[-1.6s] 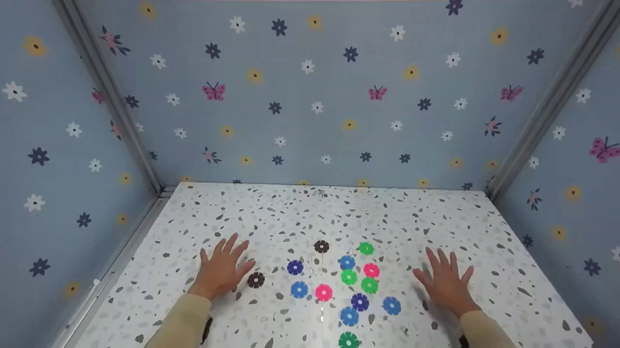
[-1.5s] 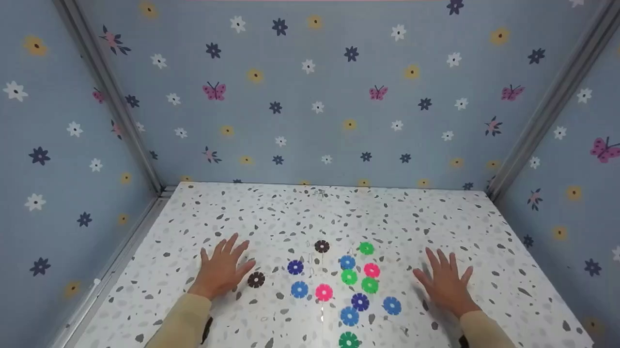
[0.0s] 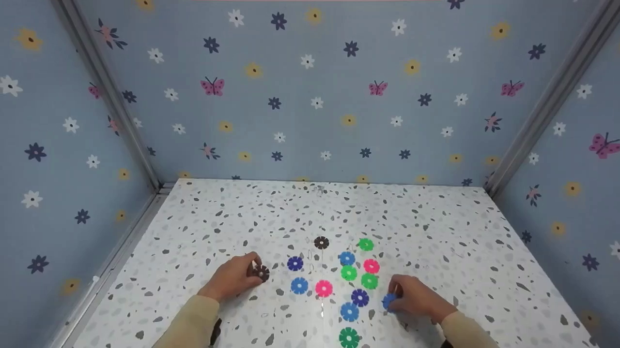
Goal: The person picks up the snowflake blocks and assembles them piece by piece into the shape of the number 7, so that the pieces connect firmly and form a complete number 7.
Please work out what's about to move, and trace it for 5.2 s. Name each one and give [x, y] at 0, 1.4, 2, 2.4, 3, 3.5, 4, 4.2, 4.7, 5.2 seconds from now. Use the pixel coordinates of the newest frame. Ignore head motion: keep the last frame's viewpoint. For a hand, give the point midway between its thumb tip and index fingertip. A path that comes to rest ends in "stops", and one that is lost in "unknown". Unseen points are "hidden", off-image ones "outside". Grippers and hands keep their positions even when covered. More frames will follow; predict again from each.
brown snowflake block: [260, 274] [343, 276] [349, 280] [351, 277] [347, 277] [354, 278] stops
light blue snowflake block: [390, 303] [364, 278] [362, 281] [361, 279] [360, 279] [366, 277] stops
pink snowflake block: [324, 288] hidden hidden hidden hidden [325, 287] [326, 290] [328, 291] [335, 277] [338, 277]
left hand: [255, 268] [337, 271] [345, 275] [347, 274] [343, 274] [324, 279] [321, 284] [324, 282] [330, 269] [332, 267]
right hand: [380, 292] [358, 268] [358, 270] [357, 266] stops

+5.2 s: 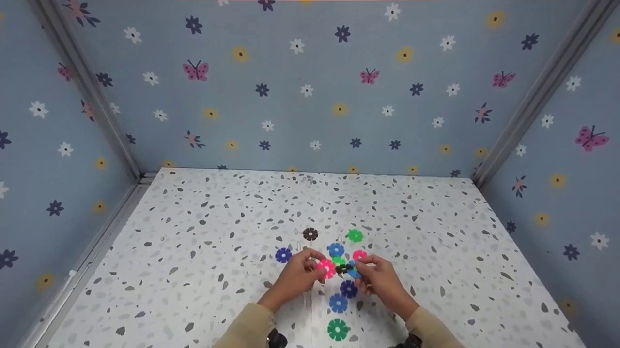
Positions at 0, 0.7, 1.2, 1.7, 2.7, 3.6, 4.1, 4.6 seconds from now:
light blue snowflake block: [286, 277] [286, 277] [286, 277] [286, 277] hidden [287, 276] [292, 278] [309, 270]
left hand: [321, 259] [322, 261] [322, 262] [325, 261] [308, 253] [285, 272] [287, 270] [301, 264]

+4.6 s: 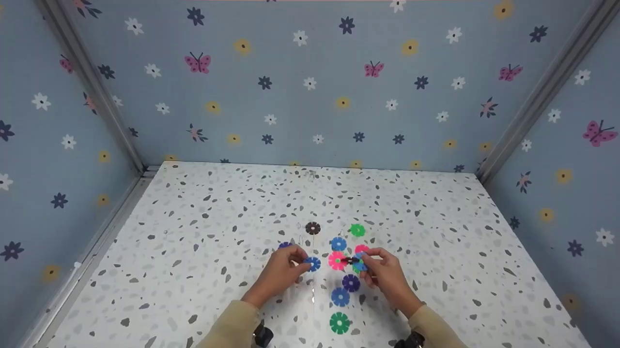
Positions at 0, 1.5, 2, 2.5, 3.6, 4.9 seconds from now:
light blue snowflake block: [312, 264] [330, 265] hidden hidden [335, 260] [334, 265]
light blue snowflake block: [340, 297] [340, 297] [340, 297] [340, 297] [337, 294] [320, 267]
left hand: [304, 258] [320, 264] unknown

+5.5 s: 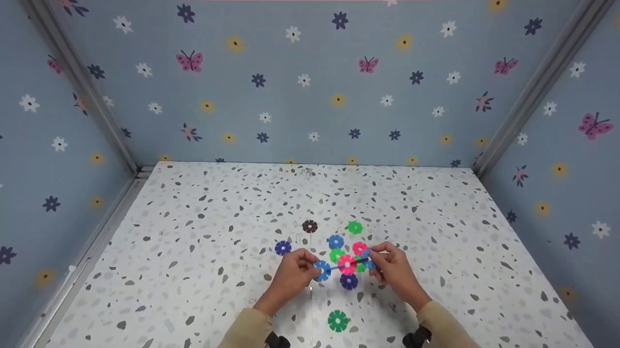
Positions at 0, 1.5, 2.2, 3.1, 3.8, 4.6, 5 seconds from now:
brown snowflake block: [359, 261] [354, 236] [368, 236] [372, 239] stops
light blue snowflake block: [368, 258] [361, 226] [373, 226] [380, 229] [380, 235] stops
pink snowflake block: [347, 265] [346, 246] [361, 247] [366, 247] stops
light blue snowflake block: [334, 268] [339, 256] [353, 258] stops
light blue snowflake block: [322, 271] [332, 266] [346, 269] stops
dark green snowflake block: [338, 320] [338, 320] [338, 320] [337, 314] [336, 280] [340, 278] [340, 276]
left hand: [313, 262] [322, 260] [334, 273] [332, 306] [330, 275] stops
right hand: [362, 247] [359, 246] [346, 263] stops

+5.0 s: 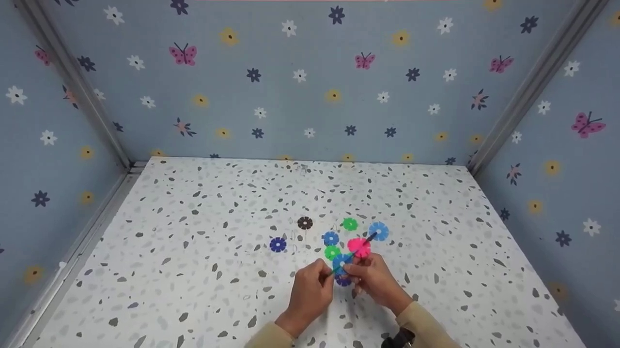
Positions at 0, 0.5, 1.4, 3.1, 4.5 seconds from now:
brown snowflake block: [370, 238] [354, 218] [367, 213] [362, 216] [382, 233]
light blue snowflake block: [379, 231] [361, 208] [371, 201] [366, 203] [392, 226]
pink snowflake block: [360, 248] [348, 231] [365, 224] [359, 226] [375, 238]
light blue snowflake block: [351, 257] [341, 242] [360, 237] [356, 238] [364, 245]
light blue snowflake block: [343, 265] [336, 251] [357, 248] stops
dark green snowflake block: [335, 273] [330, 261] [354, 260] [350, 261] [346, 259]
dark blue snowflake block: [344, 278] [344, 278] [343, 276] [335, 268] [334, 268]

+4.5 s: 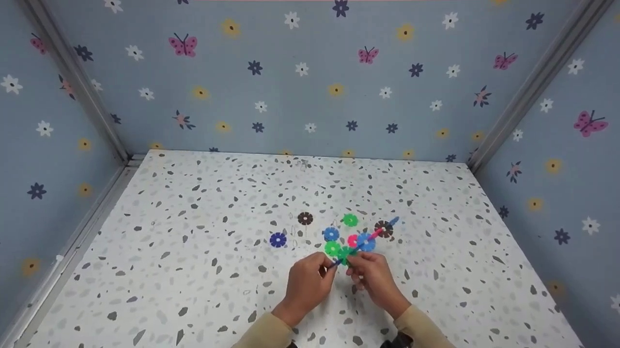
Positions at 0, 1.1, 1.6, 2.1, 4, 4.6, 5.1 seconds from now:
brown snowflake block: [384, 229] [368, 205] [368, 203] [377, 199] [350, 207] [343, 206] [357, 199]
light blue snowflake block: [393, 222] [372, 196] [371, 193] [378, 188] [348, 197] [338, 196] [355, 190]
pink snowflake block: [376, 234] [361, 216] [365, 214] [375, 209] [352, 218] [345, 218] [358, 212]
light blue snowflake block: [365, 242] [356, 227] [361, 226] [373, 221] [354, 229] [349, 230] [360, 224]
light blue snowflake block: [356, 248] [351, 237] [358, 237] [370, 231] [356, 241] [353, 241] [362, 235]
dark green snowflake block: [347, 255] [344, 250] [352, 250] [368, 245] [359, 252] [356, 253] [363, 249]
dark blue snowflake block: [335, 264] [337, 256] [347, 258] [365, 256] [361, 266] [360, 267] [364, 261]
light green snowflake block: hidden hidden hidden [352, 256] [348, 267] [349, 269] [353, 262]
left hand: [327, 262] [330, 257] [341, 261] [343, 252] [337, 264] [337, 266] [325, 241]
right hand: [341, 255] [337, 255] [345, 253] [362, 247] [354, 256] [353, 255] [358, 251]

